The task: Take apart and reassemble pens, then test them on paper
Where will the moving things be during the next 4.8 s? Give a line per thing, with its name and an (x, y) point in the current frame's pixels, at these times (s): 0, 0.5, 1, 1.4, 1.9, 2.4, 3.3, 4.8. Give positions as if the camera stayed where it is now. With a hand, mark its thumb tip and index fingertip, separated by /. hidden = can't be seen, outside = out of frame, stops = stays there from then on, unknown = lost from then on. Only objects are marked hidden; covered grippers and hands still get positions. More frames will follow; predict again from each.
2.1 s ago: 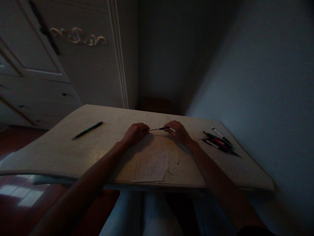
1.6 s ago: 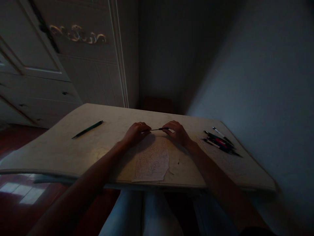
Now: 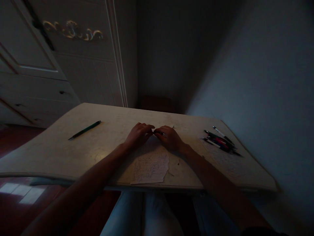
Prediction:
red and black pen: (154, 132) (154, 131) (155, 127) stops
left hand: (151, 133)/(154, 129) (153, 133)/(154, 122) (151, 125)/(150, 125) (151, 128)/(150, 125) (149, 122)/(145, 118) (151, 125)/(149, 124) (150, 123)/(148, 122) (149, 120)/(145, 127)
right hand: (155, 134)/(152, 134) (157, 131)/(154, 131) (160, 128)/(158, 128) (161, 127)/(159, 128) (161, 127)/(159, 127) (161, 128)/(159, 128) (161, 126)/(160, 130) (160, 127)/(158, 127)

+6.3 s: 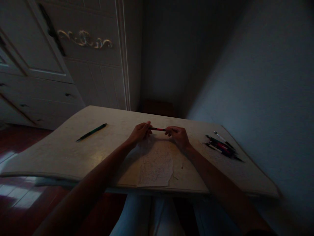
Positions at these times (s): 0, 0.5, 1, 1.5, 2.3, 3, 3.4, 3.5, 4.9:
left hand: (152, 122)/(152, 127) (154, 124)/(152, 123) (155, 133)/(152, 121) (153, 126)/(151, 129) (153, 124)/(152, 130) (153, 130)/(152, 125) (153, 125)/(152, 129) (154, 127)/(152, 131) (151, 130)/(150, 126)
right hand: (166, 129)/(165, 131) (169, 128)/(167, 129) (167, 129)/(165, 130) (166, 129)/(165, 131) (167, 131)/(166, 133) (165, 134)/(164, 137) (165, 134)/(164, 135) (165, 134)/(164, 135) (177, 120)/(173, 123)

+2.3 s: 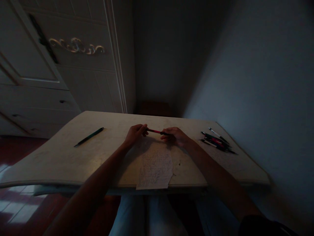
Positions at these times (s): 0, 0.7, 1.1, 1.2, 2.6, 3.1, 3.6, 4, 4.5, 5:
small pen tip cone: hidden hidden hidden hidden (173, 130) (173, 129) (166, 128) stops
left hand: (149, 125)/(149, 131) (150, 131)/(148, 126) (149, 125)/(148, 130) (150, 127)/(148, 131) (147, 130)/(146, 127) stops
right hand: (163, 131)/(162, 133) (161, 133)/(161, 136) (161, 134)/(161, 135) (161, 134)/(161, 134) (172, 119)/(169, 123) (173, 131)/(171, 131) (167, 130)/(165, 127) stops

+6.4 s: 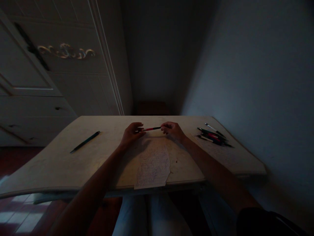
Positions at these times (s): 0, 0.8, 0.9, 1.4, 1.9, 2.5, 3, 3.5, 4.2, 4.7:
left hand: (146, 132)/(142, 125) (141, 125)/(139, 124) (140, 125)/(142, 129) (145, 129)/(141, 125) (146, 132)/(140, 121) (146, 132)/(140, 121) (144, 128)/(144, 131) (145, 132)/(144, 129) (148, 137)/(150, 134) (147, 134)/(150, 133)

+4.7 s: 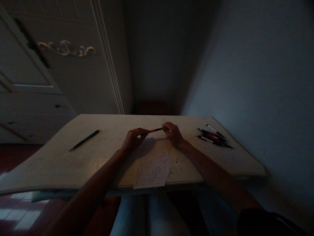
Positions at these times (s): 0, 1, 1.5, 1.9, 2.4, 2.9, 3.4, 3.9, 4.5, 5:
red and black pen: (153, 130) (149, 129) (137, 133) (134, 135) (134, 134) (136, 131) (145, 134) (147, 132) (165, 128) (165, 129)
scribbled sheet of paper: (152, 167) (152, 167) (152, 167) (152, 167) (152, 167) (152, 167) (152, 167) (152, 167) (152, 167) (164, 154)
left hand: (148, 134)/(150, 133) (145, 126)/(142, 123) (135, 119)/(138, 121) (130, 118)/(130, 127) (127, 119)/(130, 125) (126, 119)/(134, 119) (141, 121)/(145, 122) (144, 125)/(149, 121) (148, 140)/(149, 139) (148, 133)/(148, 131)
right hand: (162, 127)/(163, 131) (156, 131)/(156, 137) (158, 129)/(154, 134) (165, 119)/(153, 130) (164, 119)/(152, 131) (162, 120)/(151, 131) (149, 138)/(147, 139) (148, 141)/(148, 138) (158, 130)/(157, 130) (156, 130)/(157, 131)

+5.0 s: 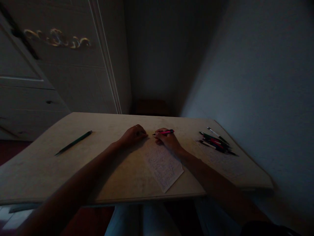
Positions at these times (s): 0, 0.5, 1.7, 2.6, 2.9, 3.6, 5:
scribbled sheet of paper: (162, 163) (160, 164) (156, 168) stops
right hand: (154, 133)/(156, 134) (156, 130)/(157, 132) (154, 141)/(155, 141) stops

